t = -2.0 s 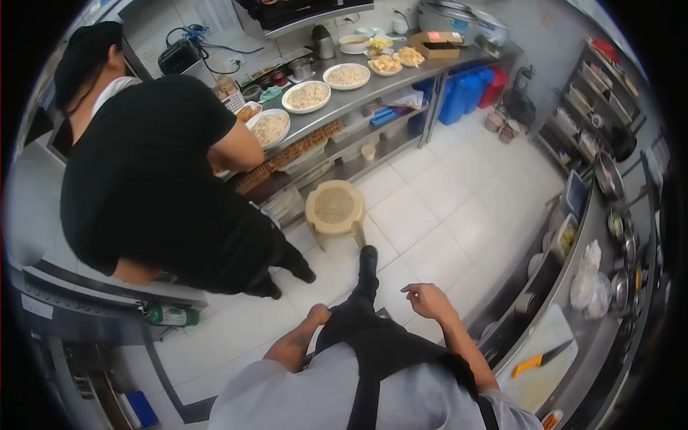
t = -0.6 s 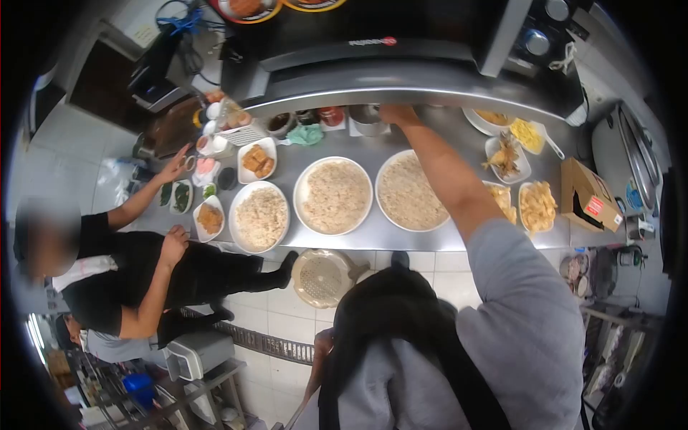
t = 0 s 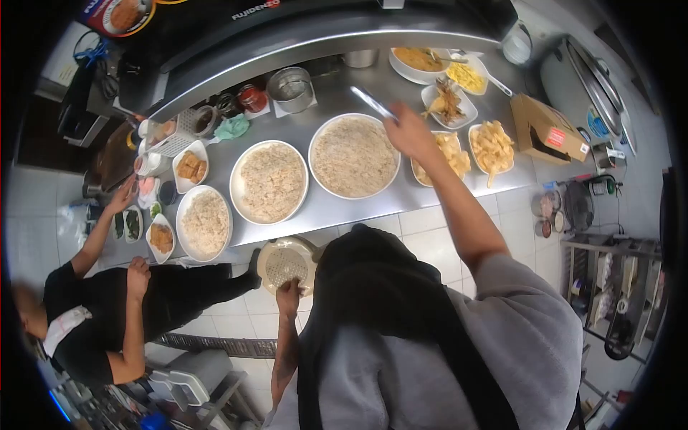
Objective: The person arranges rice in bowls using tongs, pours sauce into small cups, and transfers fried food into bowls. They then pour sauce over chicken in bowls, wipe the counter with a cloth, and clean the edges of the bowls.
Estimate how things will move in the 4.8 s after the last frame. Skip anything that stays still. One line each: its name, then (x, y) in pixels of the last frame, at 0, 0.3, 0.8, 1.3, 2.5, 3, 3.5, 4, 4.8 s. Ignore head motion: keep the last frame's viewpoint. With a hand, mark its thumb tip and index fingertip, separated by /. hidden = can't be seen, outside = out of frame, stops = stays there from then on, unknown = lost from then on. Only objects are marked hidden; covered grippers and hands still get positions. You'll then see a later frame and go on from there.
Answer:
metal tongs: (372, 103) (359, 154) (276, 173) (257, 150) (195, 202) (186, 219) (184, 227) (194, 226) hidden
left hand: (295, 278)/(301, 282) (333, 195)/(339, 195) (301, 237)/(312, 234) (256, 230)/(259, 226) (202, 260)/(210, 254) (205, 254)/(208, 253) (203, 255)/(209, 251) (217, 276)/(228, 273) (255, 304)/(261, 307)
right hand: (387, 116)/(393, 110) (374, 167)/(375, 157) (292, 176)/(284, 171) (273, 146)/(264, 149) (206, 191)/(198, 190) (189, 207)/(190, 205) (195, 225)/(194, 220) (201, 221)/(202, 214) (237, 72)/(237, 64)

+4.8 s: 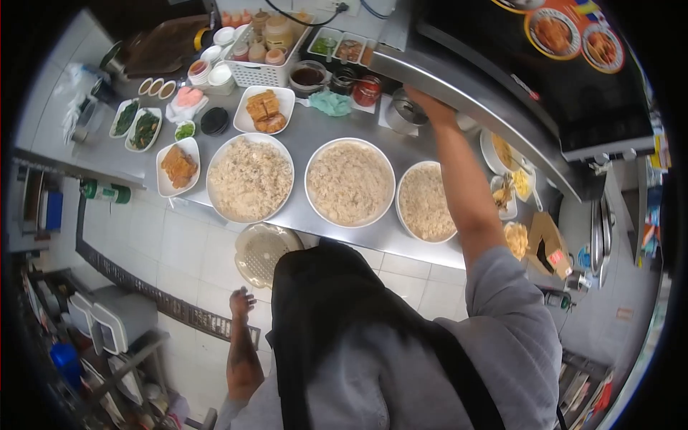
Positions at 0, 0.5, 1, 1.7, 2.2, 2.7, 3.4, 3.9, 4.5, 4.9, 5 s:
left hand: (243, 285)/(246, 290) (287, 340)/(291, 342) (281, 327)/(283, 330) (245, 297)/(247, 299) (257, 314)/(261, 314) (279, 335)/(277, 333) (256, 325)/(255, 321) (228, 287)/(230, 286) (234, 316)/(237, 317) (264, 334)/(268, 333) (258, 331)/(262, 329)
right hand: (408, 72)/(411, 64) (374, 51)/(376, 48) (381, 48)/(378, 46) (242, 160)/(235, 155) (383, 52)/(381, 46) (365, 61)/(370, 56) (387, 48)/(381, 47) (374, 164)/(372, 153) (378, 59)/(377, 57) (367, 52)/(373, 49) (369, 45)/(374, 43)

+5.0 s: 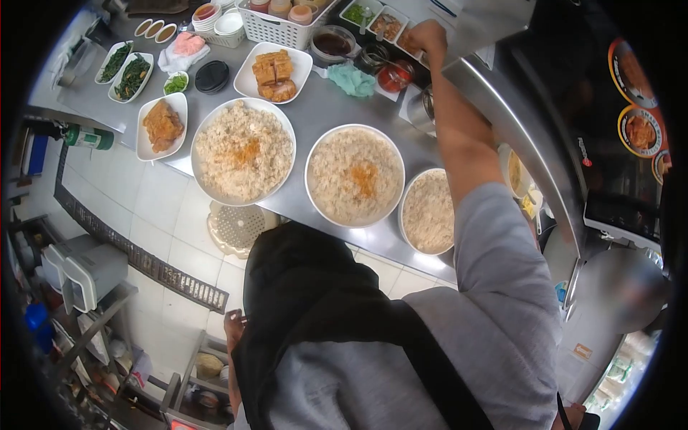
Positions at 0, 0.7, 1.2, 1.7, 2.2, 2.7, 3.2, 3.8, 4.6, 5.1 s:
round white bowl of fried rice: (355, 175) (355, 175) (355, 175) (355, 174) (332, 251) (125, 307) (83, 278) (58, 134) (92, 97) (109, 88)
round white bowl of fried rice: (429, 211) (429, 211) (429, 211) (429, 211) (434, 211) (315, 267) (116, 194) (141, 26) (135, 36) outside
left hand: (230, 308)/(234, 306) (202, 253)/(204, 258) (203, 255)/(207, 255) (329, 211)/(326, 199) (294, 288)/(297, 264) (129, 338)/(125, 322) (89, 308)/(91, 296) (48, 166)/(53, 153) (71, 121)/(79, 115) (84, 115)/(92, 113)
right hand: (411, 27)/(416, 26) (469, 207)/(468, 204) (455, 244)/(463, 241) (418, 271)/(413, 266) (431, 248)/(423, 240) (308, 332)/(310, 310) (111, 243)/(115, 234) (113, 40)/(119, 40) (108, 47)/(112, 48) (80, 155)/(86, 154)

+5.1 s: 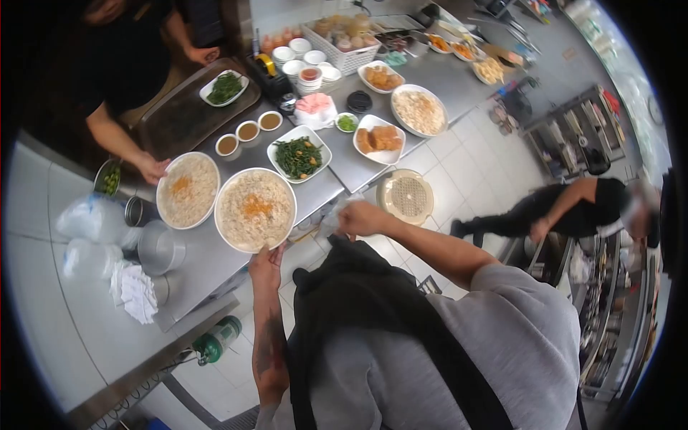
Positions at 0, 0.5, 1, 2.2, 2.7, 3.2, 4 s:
round white bowl of fried rice: (419, 110) (419, 110) (419, 113) (269, 203) (213, 289) (217, 296) (214, 268)
square white dish of fried pork: (378, 140) (378, 140) (372, 148) (203, 76) stops
left hand: (265, 246)/(268, 240) (320, 216)/(326, 218) (376, 163)/(373, 158) (180, 235)/(194, 227) (215, 329)/(211, 318) (225, 333)/(214, 323) (215, 305)/(208, 295)
right hand: (344, 230)/(346, 226) (423, 147)/(418, 153) (436, 132)/(425, 137) (312, 204)/(306, 203) (233, 262)/(243, 268) (158, 242)/(171, 234) (297, 202)/(291, 206)

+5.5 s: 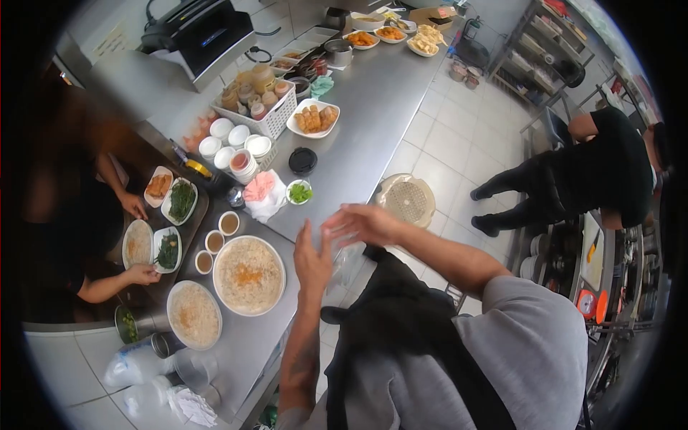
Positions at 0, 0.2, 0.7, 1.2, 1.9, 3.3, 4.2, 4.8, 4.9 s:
square white dish of fried pork: (313, 118) (313, 118) (314, 120) (326, 121) (326, 121) (278, 343) (181, 213) stops
left hand: (330, 234)/(314, 217) (351, 167)/(348, 167) (323, 133)/(327, 131) (345, 139)/(348, 142) (343, 141)/(343, 144) (301, 357)/(297, 356) (370, 231)/(362, 223) (433, 87)/(429, 88) (440, 75)/(437, 78)
right hand: (341, 209)/(329, 224) (369, 145)/(367, 140) (352, 114)/(347, 98) (347, 113)/(333, 102) (347, 117)/(324, 101) (349, 244)/(331, 246) (380, 205)/(368, 211) (440, 62)/(436, 61) (444, 56)/(442, 56)

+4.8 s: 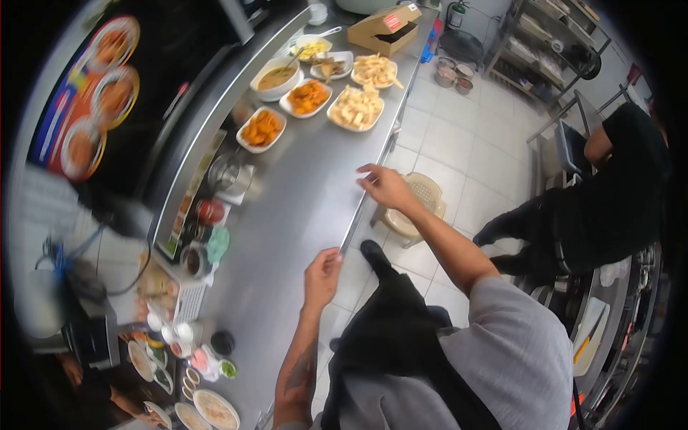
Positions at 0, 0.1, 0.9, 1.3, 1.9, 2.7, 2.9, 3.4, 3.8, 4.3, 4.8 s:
metal tongs: hidden hidden hidden hidden hidden hidden hidden (248, 168) (249, 262) (228, 278) (223, 288)
white bowl of pale fried strips: (356, 107) (356, 107) (352, 112) (312, 190) (247, 329) stops
white bowl of pale fried strips: (375, 71) (375, 71) (375, 77) (361, 119) (262, 259) (252, 272) stops
left hand: (338, 256)/(337, 250) (361, 208)/(361, 206) (351, 125)/(341, 130) (309, 211)/(307, 211) (260, 349)/(260, 342) (239, 379)/(242, 374) (247, 390)/(247, 385) (257, 399)/(257, 396) (251, 375)/(247, 375) stops
right hand: (359, 181)/(357, 173) (383, 137)/(383, 132) (382, 97)/(387, 98) (382, 121)/(376, 126) (281, 253)/(282, 256) (226, 179)/(230, 172) (219, 176)/(223, 170) (256, 174)/(263, 170) (253, 260)/(255, 249) (232, 273)/(229, 260) (232, 284)/(230, 272)

